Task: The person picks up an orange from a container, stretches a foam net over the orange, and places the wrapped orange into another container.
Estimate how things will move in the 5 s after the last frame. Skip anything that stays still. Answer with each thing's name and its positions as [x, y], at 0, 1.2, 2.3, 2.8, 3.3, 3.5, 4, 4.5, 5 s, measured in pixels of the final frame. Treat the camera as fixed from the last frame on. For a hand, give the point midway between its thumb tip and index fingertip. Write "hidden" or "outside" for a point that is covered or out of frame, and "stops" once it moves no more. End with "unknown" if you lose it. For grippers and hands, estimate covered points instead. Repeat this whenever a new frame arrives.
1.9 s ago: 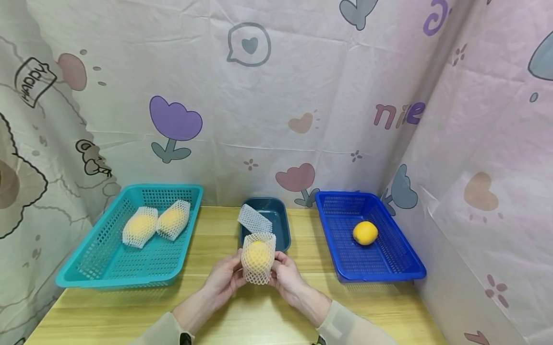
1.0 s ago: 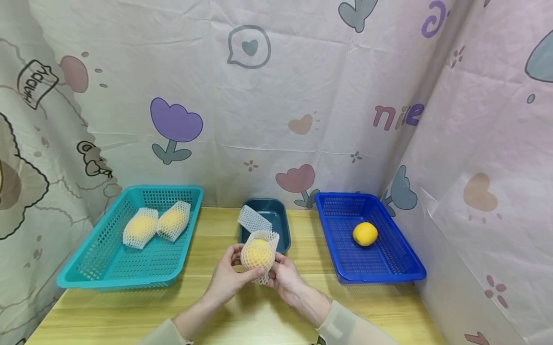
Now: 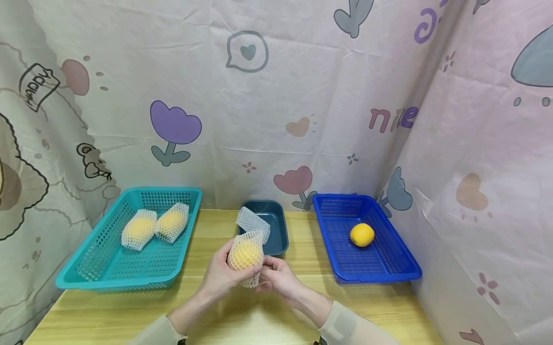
yellow fruit wrapped in white foam net: [246, 256] [217, 236] [166, 233] [149, 250] [143, 255] [140, 259] [138, 260] [137, 262] [135, 263]
left hand: [246, 254] [216, 238] [163, 234] [145, 252] [135, 257] [133, 260] unknown
right hand: [245, 270] [233, 271] [203, 269] [190, 275] [172, 278] stops

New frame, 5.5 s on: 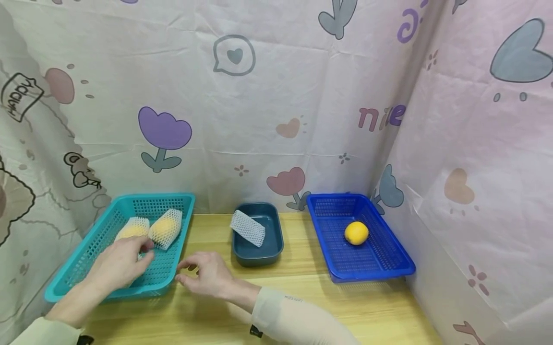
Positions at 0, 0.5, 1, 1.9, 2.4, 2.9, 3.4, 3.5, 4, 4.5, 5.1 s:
left hand: [144, 254] [170, 248] [188, 247] [214, 254] [235, 258] [257, 261] [283, 267] [288, 270] [306, 269] [320, 274] [328, 278]
right hand: [169, 276] [196, 257] [215, 246] [262, 228] [294, 219] [316, 218] [327, 227] [329, 228] [340, 235] [347, 238] [351, 238]

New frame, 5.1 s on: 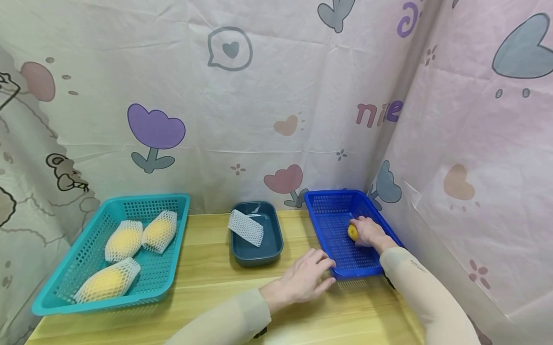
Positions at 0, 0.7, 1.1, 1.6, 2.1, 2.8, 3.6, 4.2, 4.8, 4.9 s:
orange: [356, 232] [355, 233] [353, 234] [350, 235] [343, 228] [336, 224] [309, 234] [290, 255] [276, 284] [275, 286]
left hand: [330, 276] [331, 274] [330, 274] [326, 277] [318, 272] [294, 259] [275, 245] [248, 236] [230, 230] [228, 229]
right hand: [349, 234] [349, 235] [347, 236] [343, 236] [335, 231] [326, 227] [295, 237] [277, 260] [264, 290] [263, 292]

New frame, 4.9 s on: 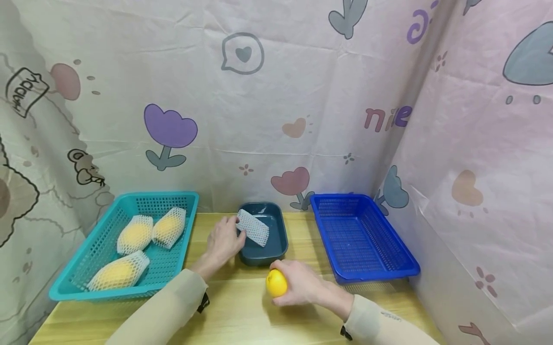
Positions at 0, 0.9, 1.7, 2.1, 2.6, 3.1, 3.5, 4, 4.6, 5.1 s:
orange: [277, 283] [270, 295] [268, 294] [267, 293] [263, 288] [266, 282] [275, 275] [273, 271] stops
white foam net sleeve: [252, 228] [252, 228] [252, 228] [251, 225] [247, 224] [255, 223] [257, 226] [261, 225] [265, 228] [272, 233]
left hand: [234, 227] [231, 227] [232, 227] [231, 225] [233, 225] [240, 223] [243, 223] [248, 221] [257, 228] [263, 238]
right hand: [266, 291] [260, 305] [257, 302] [256, 301] [258, 293] [261, 284] [262, 273] [267, 246] [270, 238] [278, 234]

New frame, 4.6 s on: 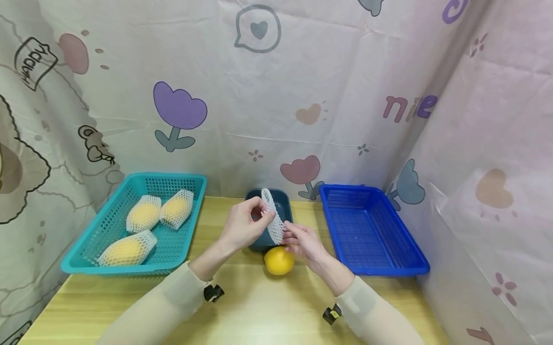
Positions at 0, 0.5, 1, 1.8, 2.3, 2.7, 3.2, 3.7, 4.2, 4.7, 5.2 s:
white foam net sleeve: [273, 218] [280, 223] [278, 223] [272, 223] [277, 231] [281, 242] [281, 252] stops
left hand: [265, 217] [270, 228] [262, 222] [272, 235] [265, 230] [264, 236] [262, 251] [260, 254] [261, 257] [260, 257] [256, 254]
right hand: [277, 228] [286, 224] [286, 218] [276, 222] [281, 228] [287, 237] [289, 252] stops

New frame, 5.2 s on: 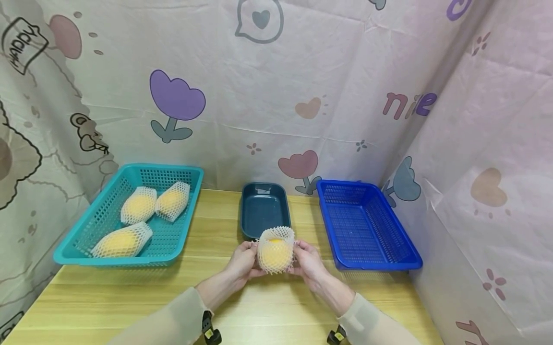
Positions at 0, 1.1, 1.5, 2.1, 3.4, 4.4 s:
orange: [276, 253] [262, 242] [262, 243] [269, 242] [259, 237] [223, 218]
white foam net sleeve: [276, 250] [262, 240] [261, 242] [269, 241] [259, 234] [224, 215]
left hand: [253, 248] [239, 234] [237, 233] [245, 235] [252, 237] [218, 217]
right hand: [283, 249] [272, 242] [269, 242] [272, 237] [267, 242] [248, 255]

